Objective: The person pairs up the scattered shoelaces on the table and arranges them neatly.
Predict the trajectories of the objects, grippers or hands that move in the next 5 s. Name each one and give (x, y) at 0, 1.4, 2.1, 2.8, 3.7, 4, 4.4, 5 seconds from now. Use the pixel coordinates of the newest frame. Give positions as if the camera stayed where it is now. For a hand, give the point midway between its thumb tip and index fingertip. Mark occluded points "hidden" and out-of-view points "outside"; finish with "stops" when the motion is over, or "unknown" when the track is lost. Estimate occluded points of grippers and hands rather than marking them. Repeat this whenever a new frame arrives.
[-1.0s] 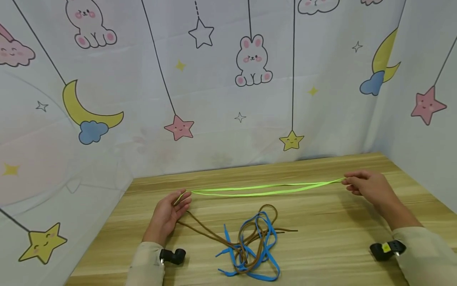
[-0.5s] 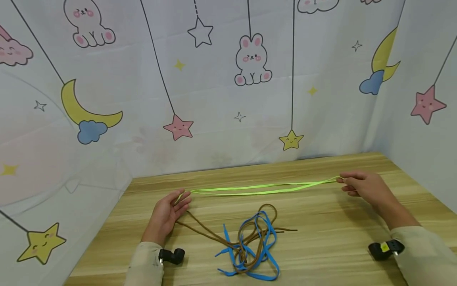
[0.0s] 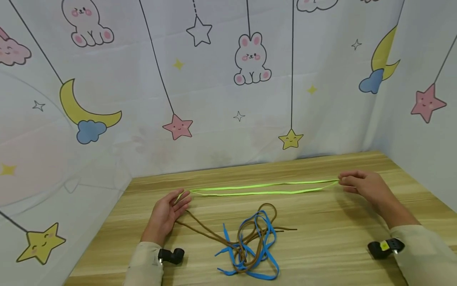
flat blue shoelace: (244, 225) (244, 225) (244, 225) (244, 225) (249, 226) (254, 233) (259, 239) (266, 242)
left hand: (178, 189) (177, 190) (176, 191) (196, 193) (244, 228) (248, 233) (252, 237) (267, 227)
right hand: (332, 176) (332, 176) (334, 176) (325, 175) (298, 188) (292, 193) (286, 201) (283, 204)

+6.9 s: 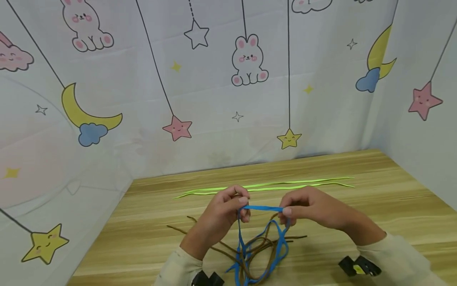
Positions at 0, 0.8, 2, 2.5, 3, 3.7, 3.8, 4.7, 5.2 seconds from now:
flat blue shoelace: (275, 209) (283, 204) (278, 200) (272, 194) (264, 187) (264, 182) (264, 181) (262, 179) (259, 184)
left hand: (244, 198) (227, 186) (210, 178) (203, 178) (198, 178) (193, 182) (192, 181) (186, 183) (179, 186)
right hand: (279, 213) (289, 210) (293, 209) (297, 202) (303, 193) (312, 182) (314, 181) (314, 178) (316, 182)

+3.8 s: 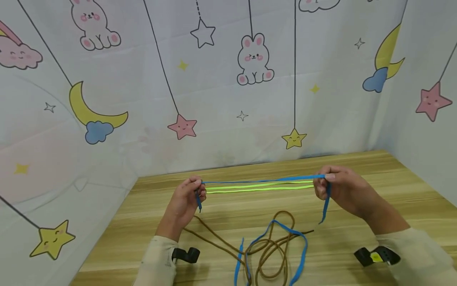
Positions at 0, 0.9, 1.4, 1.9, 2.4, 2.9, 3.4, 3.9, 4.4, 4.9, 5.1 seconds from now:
flat blue shoelace: (270, 180) (267, 179) (264, 184) (264, 184) (266, 185) (266, 188) (267, 189) (267, 194) stops
left hand: (197, 180) (191, 182) (184, 184) (179, 186) (182, 189) stops
right hand: (320, 181) (320, 178) (322, 182) (324, 182) (332, 180) (334, 181) (336, 184) (339, 179) stops

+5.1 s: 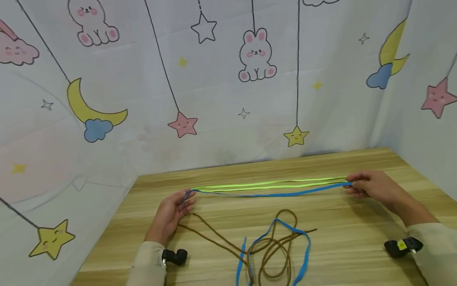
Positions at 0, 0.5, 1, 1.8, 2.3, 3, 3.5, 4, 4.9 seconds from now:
left hand: (185, 190) (183, 190) (179, 190) (176, 188) (187, 187) (231, 212) (247, 233) (255, 237) (259, 236)
right hand: (343, 180) (342, 181) (343, 179) (349, 174) (352, 174) (344, 173) (335, 174) (332, 177) (322, 183)

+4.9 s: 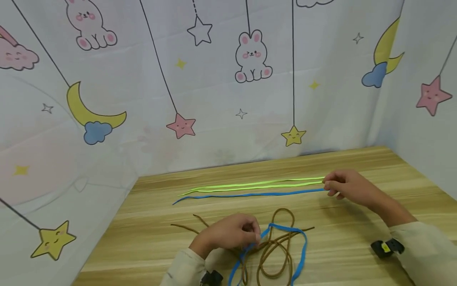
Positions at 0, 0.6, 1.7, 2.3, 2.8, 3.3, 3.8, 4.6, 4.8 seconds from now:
flat blue shoelace: (266, 231) (270, 219) (279, 224) (283, 213) (287, 206) (287, 203) (285, 196) (278, 193) (276, 193)
left hand: (256, 235) (261, 218) (262, 213) (254, 211) (247, 215) (237, 215) (214, 194) (197, 182) (195, 181)
right hand: (318, 182) (292, 196) (283, 222) (292, 214) (298, 206) (303, 203) (308, 200) (307, 196) (304, 197)

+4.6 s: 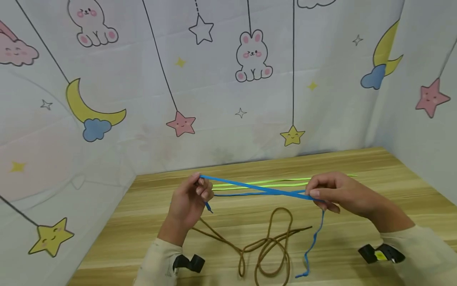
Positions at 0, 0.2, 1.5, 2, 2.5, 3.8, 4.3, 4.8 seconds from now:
flat blue shoelace: (277, 191) (276, 191) (271, 186) (269, 185) (267, 185) (265, 186) stops
right hand: (306, 195) (304, 195) (315, 191) (317, 188) (319, 186) (322, 182) (327, 182) (331, 182)

